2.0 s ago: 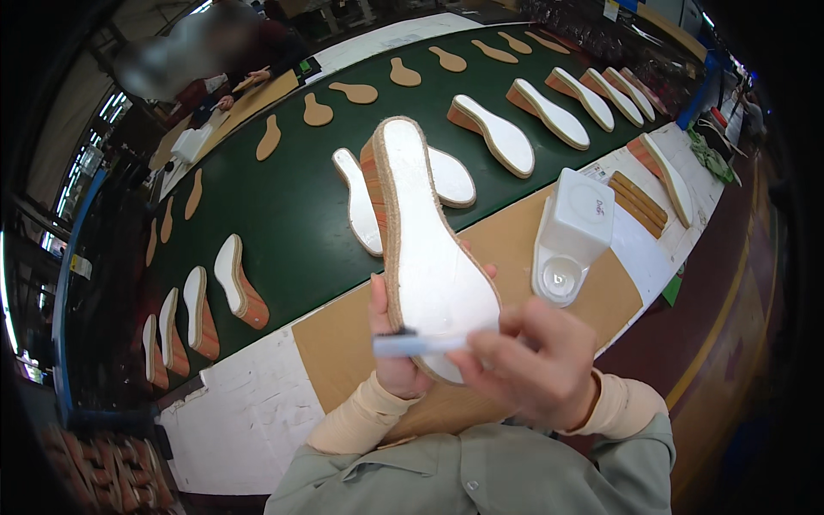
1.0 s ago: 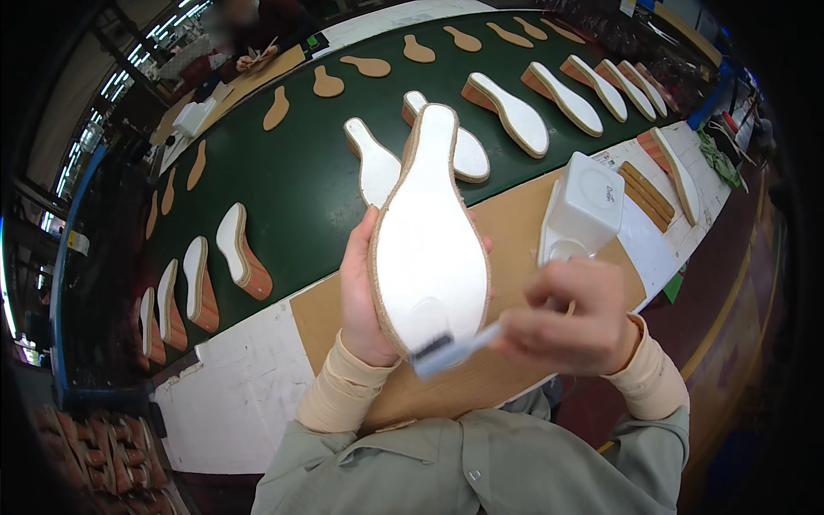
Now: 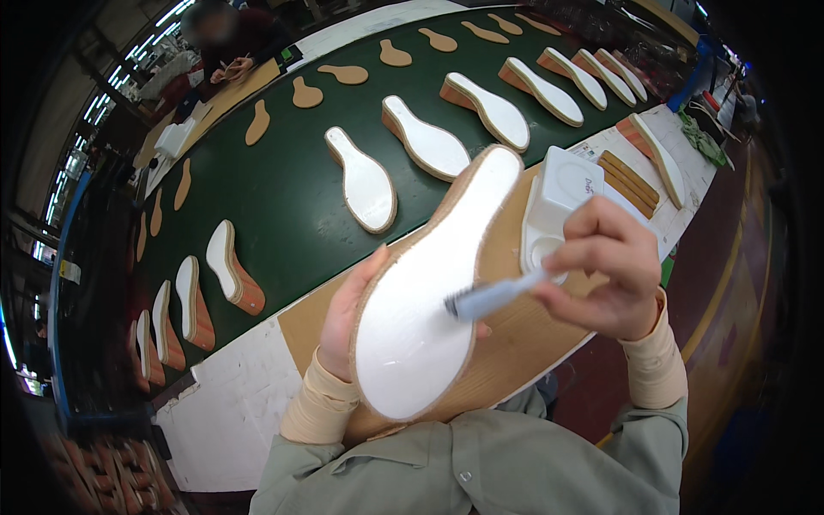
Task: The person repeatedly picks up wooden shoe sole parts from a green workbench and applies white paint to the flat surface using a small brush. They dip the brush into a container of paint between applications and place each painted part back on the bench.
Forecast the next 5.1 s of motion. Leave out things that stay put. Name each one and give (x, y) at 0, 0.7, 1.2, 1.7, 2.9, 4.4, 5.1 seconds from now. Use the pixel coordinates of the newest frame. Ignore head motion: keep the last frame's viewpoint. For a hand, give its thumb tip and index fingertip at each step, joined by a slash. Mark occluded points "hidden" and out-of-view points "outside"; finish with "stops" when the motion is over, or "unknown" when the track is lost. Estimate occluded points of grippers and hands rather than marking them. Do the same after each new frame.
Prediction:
light blue brush: (500, 294) (490, 332) (501, 353) (466, 312) (533, 297) (557, 278) (457, 313)
white-topped wedge sole: (431, 286) (424, 288) (419, 296) (392, 281) (292, 210) (317, 199) (317, 199)
white-topped wedge sole: (234, 267) (234, 267) (234, 267) (234, 267) (234, 267) (392, 259) (413, 248)
left hand: (370, 249)/(454, 243) (364, 254)/(449, 247) (357, 259)/(443, 258) (339, 240)/(428, 227) (274, 212)/(296, 187) (332, 265)/(396, 264) (350, 269)/(427, 258)
right hand: (529, 294)/(546, 275) (521, 312)/(540, 295) (533, 327)/(546, 307) (503, 303)/(529, 290) (537, 306)/(552, 301) (567, 290)/(578, 291) (494, 319)/(513, 310)

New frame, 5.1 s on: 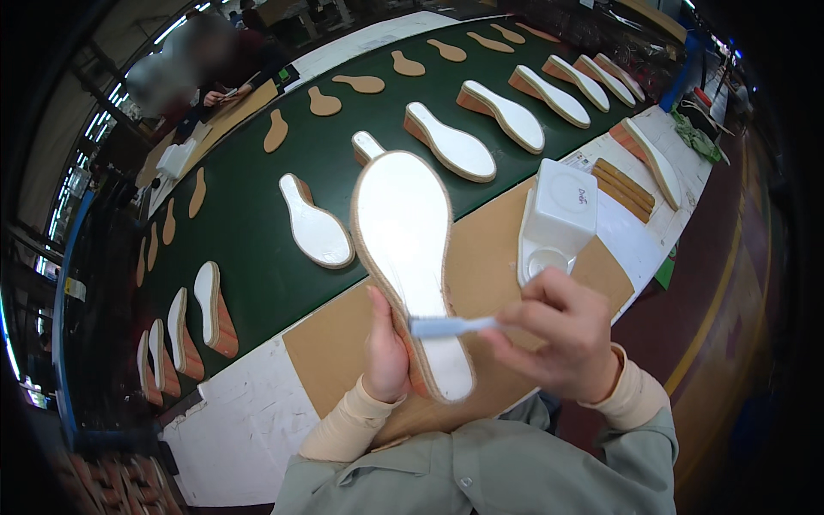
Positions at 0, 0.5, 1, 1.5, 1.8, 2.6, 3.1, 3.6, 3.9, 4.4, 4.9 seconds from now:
light blue brush: (457, 326) (452, 276) (440, 346) (448, 400) (451, 380) (470, 359) (503, 310) (579, 276) (569, 276) (553, 291) (470, 269)
white-topped wedge sole: (411, 268) (408, 256) (358, 245) (390, 254) (411, 264) (439, 298) (432, 292) (382, 274) (403, 309) (427, 324) (425, 263)
left hand: (354, 286)/(427, 273) (351, 293)/(423, 271) (308, 274)/(381, 245) (331, 251)/(404, 245) (347, 250)/(421, 249) (370, 282)/(427, 283) (361, 282)/(425, 288) (426, 291)/(417, 269) (400, 312)/(400, 274) (388, 330)/(443, 305) (375, 267)/(447, 232)
right hand: (493, 329)/(510, 320) (485, 298)/(504, 287) (476, 344)/(493, 338) (482, 376)/(494, 366) (484, 352)/(495, 343) (506, 334)/(521, 324) (526, 313)/(544, 298) (587, 286)/(601, 285) (576, 284)/(590, 284) (565, 300)/(576, 300) (490, 292)/(511, 281)

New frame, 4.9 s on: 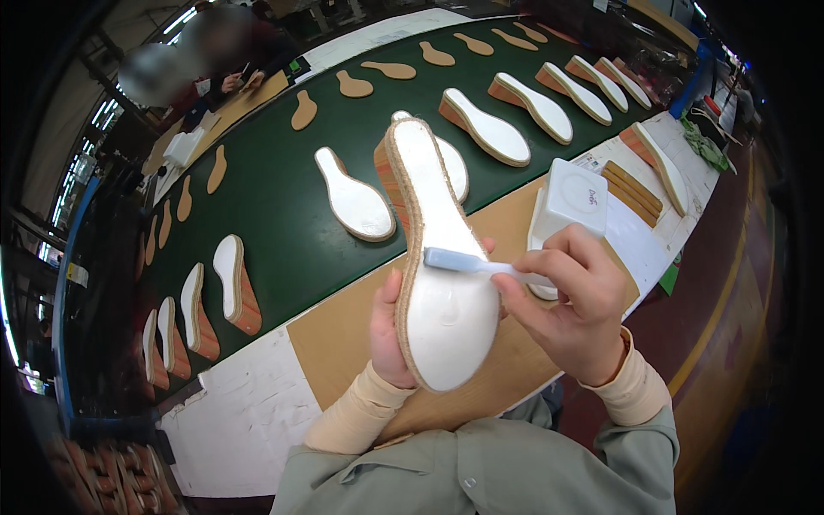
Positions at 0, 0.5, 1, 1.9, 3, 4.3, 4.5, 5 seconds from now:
light blue brush: (482, 265) (426, 327) (427, 350) (459, 322) (494, 325) (393, 383) (394, 353) (416, 380)
white-topped wedge sole: (438, 257) (415, 248) (386, 255) (412, 278) (423, 319) (376, 264) (368, 273) (318, 277)
left hand: (386, 259)/(459, 227) (360, 256)/(427, 207) (329, 252)/(394, 204) (359, 254)/(433, 231) (380, 293)/(451, 293) (323, 269)/(396, 227) (320, 271)/(384, 228) (305, 263)/(349, 226)
right hand: (501, 289)/(521, 279) (475, 340)/(484, 327) (469, 353)/(487, 343) (491, 327)/(506, 320) (527, 318)/(542, 308) (430, 381)/(443, 376) (431, 355)/(445, 351) (437, 377)/(447, 369)

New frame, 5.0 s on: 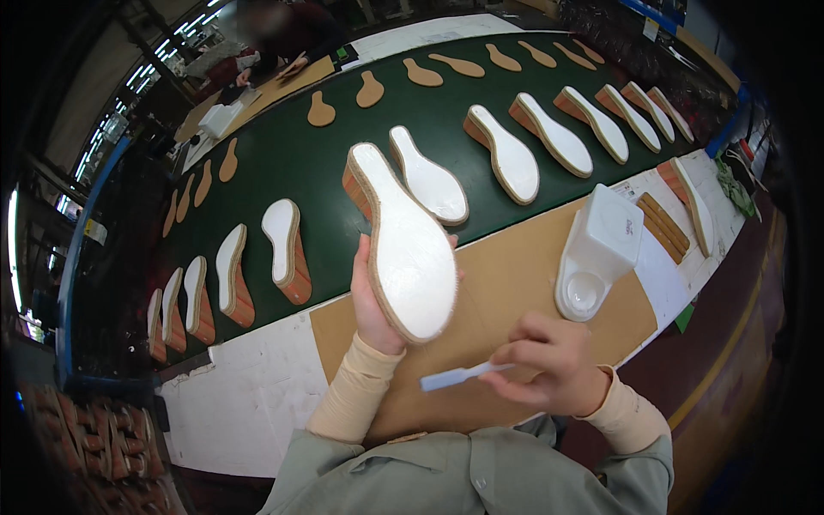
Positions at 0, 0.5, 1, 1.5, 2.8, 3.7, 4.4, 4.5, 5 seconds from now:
light blue brush: (469, 373) (566, 324) (612, 305) (594, 304) (467, 331) (453, 407) (489, 333) (485, 342) (482, 388)
white-topped wedge sole: (403, 245) (350, 211) (369, 223) stops
white-topped wedge sole: (287, 251) (287, 251) (289, 247) (322, 230) (430, 259) (436, 279) (453, 314) (451, 315) (430, 307)
left hand: (362, 238)/(412, 209) (334, 205)/(352, 198) (272, 246)/(260, 243) (278, 225)/(301, 203) (366, 267)/(448, 261) (390, 246)/(459, 261) (407, 280)/(460, 299) (404, 282)/(457, 301) (384, 281)/(437, 298)
right hand: (490, 373)/(504, 365) (569, 336)/(583, 333) (615, 313)/(627, 316) (599, 313)/(614, 315) (498, 347)/(522, 347) (488, 387)/(510, 376) (499, 366)/(520, 359) (501, 363)/(521, 357) (504, 384)/(521, 368)

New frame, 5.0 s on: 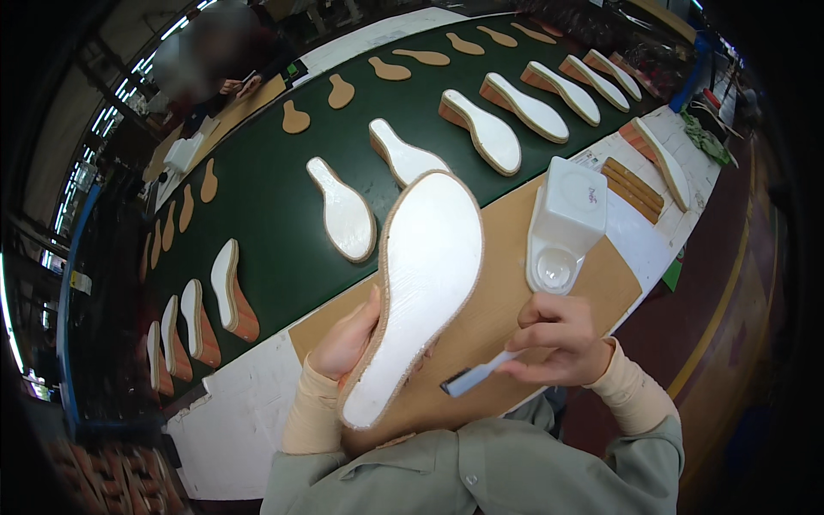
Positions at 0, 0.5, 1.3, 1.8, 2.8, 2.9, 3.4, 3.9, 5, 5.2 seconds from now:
light blue brush: (484, 370) (578, 276) (495, 326) (436, 276) (430, 312) (420, 355) (458, 410) (471, 338) (452, 333) (487, 252)
white-topped wedge sole: (415, 291) (380, 276) (423, 302) (420, 260) (399, 267) (396, 270) (398, 292) (409, 301) (389, 270) (403, 273)
left hand: (367, 281)/(423, 290) (422, 281)/(405, 252) (371, 300)/(431, 280) (363, 284)/(430, 241) (336, 257)/(406, 217) (332, 256)/(405, 220) (347, 260)/(423, 240) (356, 270)/(431, 247) (336, 299)/(401, 246) (339, 301)/(409, 251)
right hand: (505, 361)/(520, 342) (585, 284)/(601, 286) (516, 334)/(528, 335) (461, 295)/(485, 292) (461, 327)/(484, 320) (460, 351)/(480, 342) (482, 384)/(500, 369) (496, 335)/(521, 320) (488, 323)/(514, 311) (497, 287)/(525, 275)

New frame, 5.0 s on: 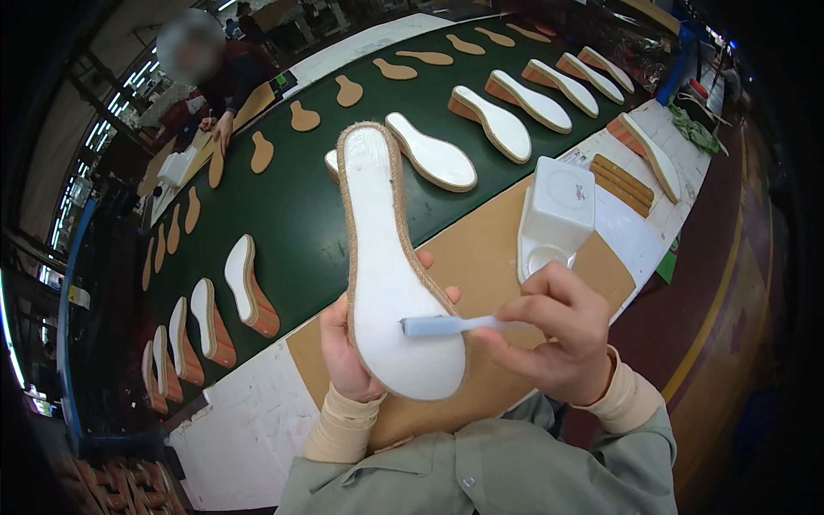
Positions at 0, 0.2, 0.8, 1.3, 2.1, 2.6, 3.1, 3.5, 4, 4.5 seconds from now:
light blue brush: (458, 324) (488, 244) (438, 342) (464, 376) (574, 276) (568, 273) (533, 309) (455, 249) (436, 315) (437, 404)
white-topped wedge sole: (393, 268) (407, 270) (399, 267) (342, 255) (309, 231) stops
white-topped wedge sole: (251, 286) (251, 286) (251, 286) (251, 286) (258, 277) (254, 268) (384, 267) (424, 275) (378, 265) (356, 272)
left hand: (342, 299)/(404, 245) (346, 300)/(412, 249) (347, 286)/(410, 241) (304, 261)/(339, 221) (245, 256)/(242, 249) (239, 269)/(252, 257) (333, 279)/(400, 274) (366, 294)/(441, 279) (333, 287)/(411, 265) (320, 266)/(403, 253)
right hand: (493, 313)/(518, 299) (500, 277)/(526, 264) (473, 331)/(493, 320) (486, 366)/(505, 354) (579, 285)/(594, 284) (575, 280)/(589, 278) (549, 304)/(561, 309) (474, 266)/(494, 253) (471, 326)/(490, 313) (472, 383)/(488, 371)

